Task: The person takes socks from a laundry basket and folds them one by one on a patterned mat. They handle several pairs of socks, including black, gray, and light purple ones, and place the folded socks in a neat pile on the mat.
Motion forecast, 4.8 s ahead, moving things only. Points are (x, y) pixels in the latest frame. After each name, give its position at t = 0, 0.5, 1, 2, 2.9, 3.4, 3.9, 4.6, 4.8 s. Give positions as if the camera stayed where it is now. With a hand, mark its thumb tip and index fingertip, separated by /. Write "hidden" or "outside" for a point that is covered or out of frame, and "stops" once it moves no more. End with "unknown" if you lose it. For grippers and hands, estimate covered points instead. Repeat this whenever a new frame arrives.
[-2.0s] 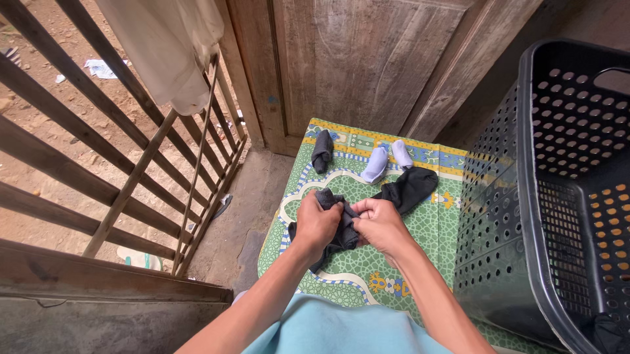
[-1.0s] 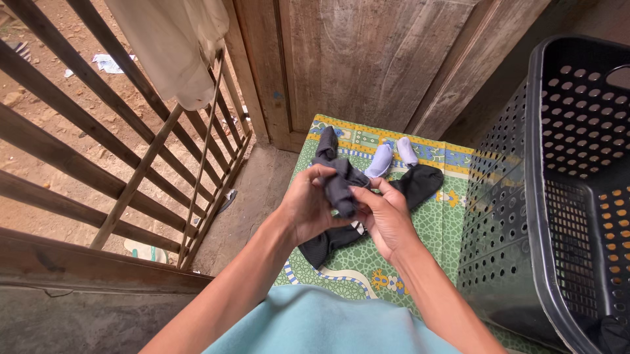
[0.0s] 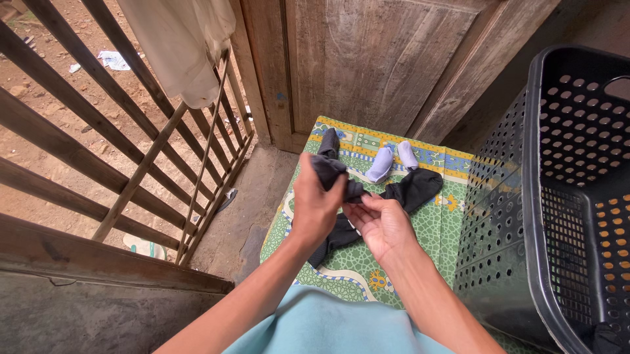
dark gray sock: (335, 177) (341, 178) (331, 187) (322, 195) (357, 196) (360, 206) (333, 200) (326, 191) (348, 190)
left hand: (343, 173)/(326, 165) (338, 183)/(326, 164) (340, 192)/(325, 186) (328, 196)/(309, 191) (359, 209)/(353, 177) (359, 203)/(347, 187) (341, 204)/(330, 196) (324, 183)/(328, 184) (332, 179)/(334, 187)
right hand: (365, 197)/(363, 191) (355, 184)/(360, 187) (354, 203)/(357, 193) (344, 202)/(352, 201) (362, 176)/(359, 179) (354, 177)/(362, 173) (339, 198)/(339, 192) (338, 200)/(342, 192) (355, 202)/(360, 195)

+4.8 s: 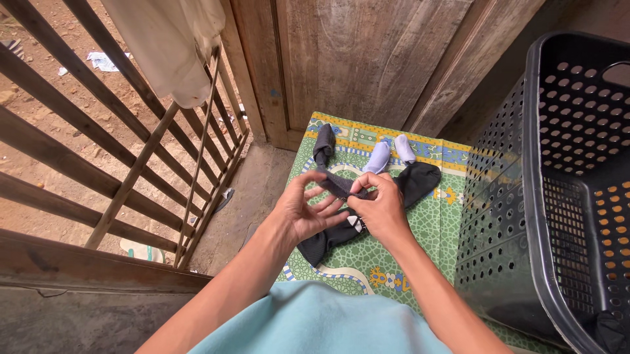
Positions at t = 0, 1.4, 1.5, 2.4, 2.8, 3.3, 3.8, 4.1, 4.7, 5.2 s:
dark gray sock: (341, 187) (340, 153) stops
long black sock with white logo: (356, 221) (363, 204) (369, 212) (360, 212) (333, 214) (347, 232) (355, 239) (359, 232) (354, 233) (348, 233)
left hand: (323, 177)/(327, 185) (311, 241)/(304, 224) (312, 242)/(302, 231) (291, 237)/(303, 237) (223, 212)/(232, 212) (276, 164)/(277, 165) (304, 229)/(302, 227) (311, 265)/(309, 264) (316, 274)/(313, 270) (392, 307)/(388, 273)
right hand: (348, 199)/(352, 192) (345, 216)/(360, 209) (348, 237)/(361, 227) (386, 209)/(368, 214) (411, 221)/(409, 217) (431, 296)/(429, 289) (418, 324)/(422, 326) (402, 287)/(409, 285) (394, 288)/(400, 289) (405, 295)/(412, 285)

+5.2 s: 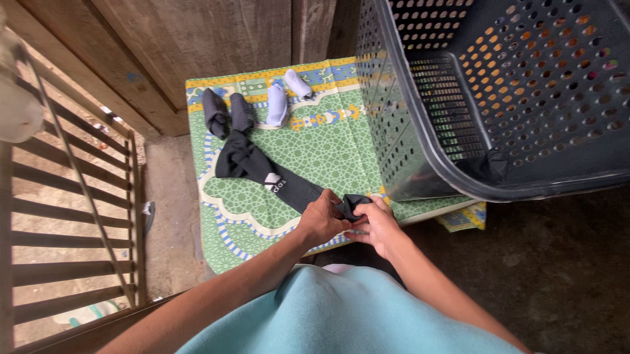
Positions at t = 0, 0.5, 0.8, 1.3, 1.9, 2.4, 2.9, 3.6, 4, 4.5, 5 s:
long black sock with white logo: (285, 184) (285, 183) (286, 181) (278, 181) (271, 180) (278, 180) (283, 183) (284, 190) (292, 195) stops
left hand: (350, 227)/(336, 201) (356, 235)/(356, 214) (348, 226)/(346, 218) (319, 208)/(320, 205) (323, 204)/(314, 193) (318, 197)/(300, 193) (302, 204)/(309, 203) (312, 224)/(318, 226) (314, 225)/(320, 230) (317, 226)/(320, 224) (303, 226)/(310, 227)
right hand: (357, 211)/(360, 200) (363, 224)/(361, 208) (359, 211)/(354, 210) (332, 206)/(331, 204) (325, 184)/(324, 186) (323, 187)/(323, 191) (319, 209)/(316, 203) (328, 228)/(326, 224) (325, 224)/(327, 220) (321, 214)/(329, 217) (320, 228)/(318, 222)

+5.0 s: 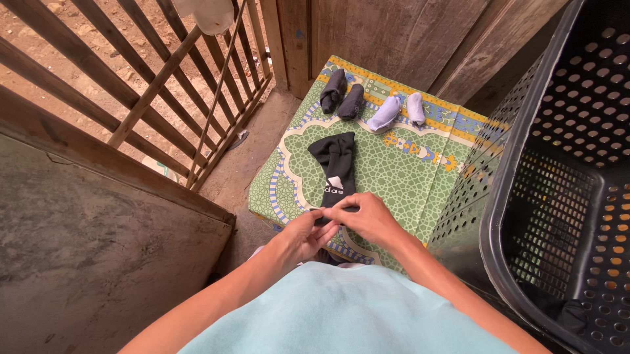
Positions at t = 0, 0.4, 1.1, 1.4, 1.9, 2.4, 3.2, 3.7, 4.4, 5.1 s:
long black sock with white logo: (337, 180) (337, 183) (337, 189) (342, 194) (341, 192) (341, 195) (339, 195) (340, 196) (336, 197) (330, 216)
left hand: (323, 210)/(328, 216) (320, 206)/(317, 212) (324, 211)/(323, 222) (333, 209)/(335, 214) (320, 199)/(320, 211) (318, 192)/(321, 208) (316, 194)/(315, 207) (328, 200)/(328, 202) (319, 200)/(324, 204) (294, 201)/(311, 211)
right hand: (334, 217)/(336, 213) (340, 214)/(343, 209) (336, 232)/(342, 219) (340, 217)/(343, 219) (352, 217)/(346, 212) (377, 212)/(377, 199) (342, 229)/(346, 184) (337, 215)/(331, 208) (334, 218)/(336, 215) (331, 216)/(323, 230)

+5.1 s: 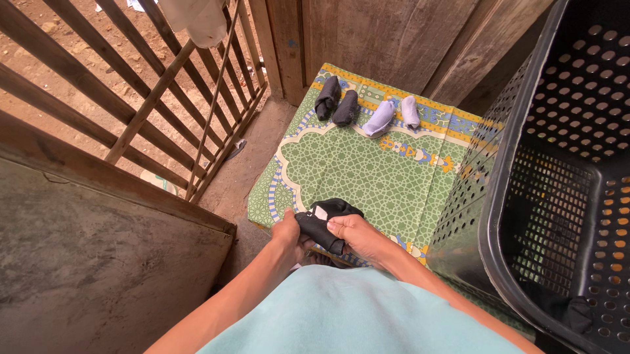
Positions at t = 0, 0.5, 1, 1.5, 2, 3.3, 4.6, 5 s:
long black sock with white logo: (326, 222) (330, 209) (331, 207) (329, 204) (320, 204) (333, 212) (334, 199) (337, 216)
left hand: (289, 208)/(307, 217) (316, 198)/(305, 197) (324, 194)/(326, 200) (301, 183)/(310, 195) (281, 182)/(298, 195) (338, 213)/(338, 218) (322, 191)/(327, 184) (324, 192)/(327, 195)
right hand: (327, 222)/(320, 237) (350, 206)/(359, 221) (345, 216)/(353, 221) (348, 207)/(361, 217) (347, 213)/(354, 218) (353, 222)/(349, 196) (335, 211)/(343, 194) (334, 207)/(339, 206)

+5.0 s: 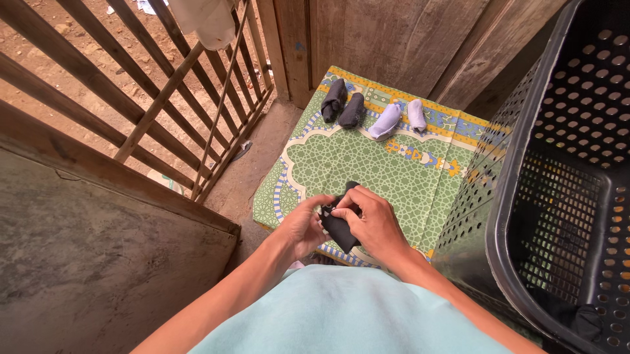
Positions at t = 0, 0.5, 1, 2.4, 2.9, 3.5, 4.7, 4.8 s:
long black sock with white logo: (340, 220) (342, 224) (346, 221) (322, 166) (323, 157) (354, 199) (371, 213) (375, 209)
left hand: (327, 197)/(330, 200) (335, 195)/(339, 201) (336, 203)/(339, 207) (311, 131)/(315, 131) (269, 105)/(295, 115) (278, 115)/(270, 124) (329, 187)/(328, 189) (329, 179)/(329, 179)
right hand: (336, 212)/(341, 210) (344, 197)/(351, 195) (344, 200)/(365, 202) (356, 244)/(371, 244) (381, 223)/(398, 213) (395, 234)/(400, 237) (425, 272)/(432, 271) (426, 273)/(440, 280)

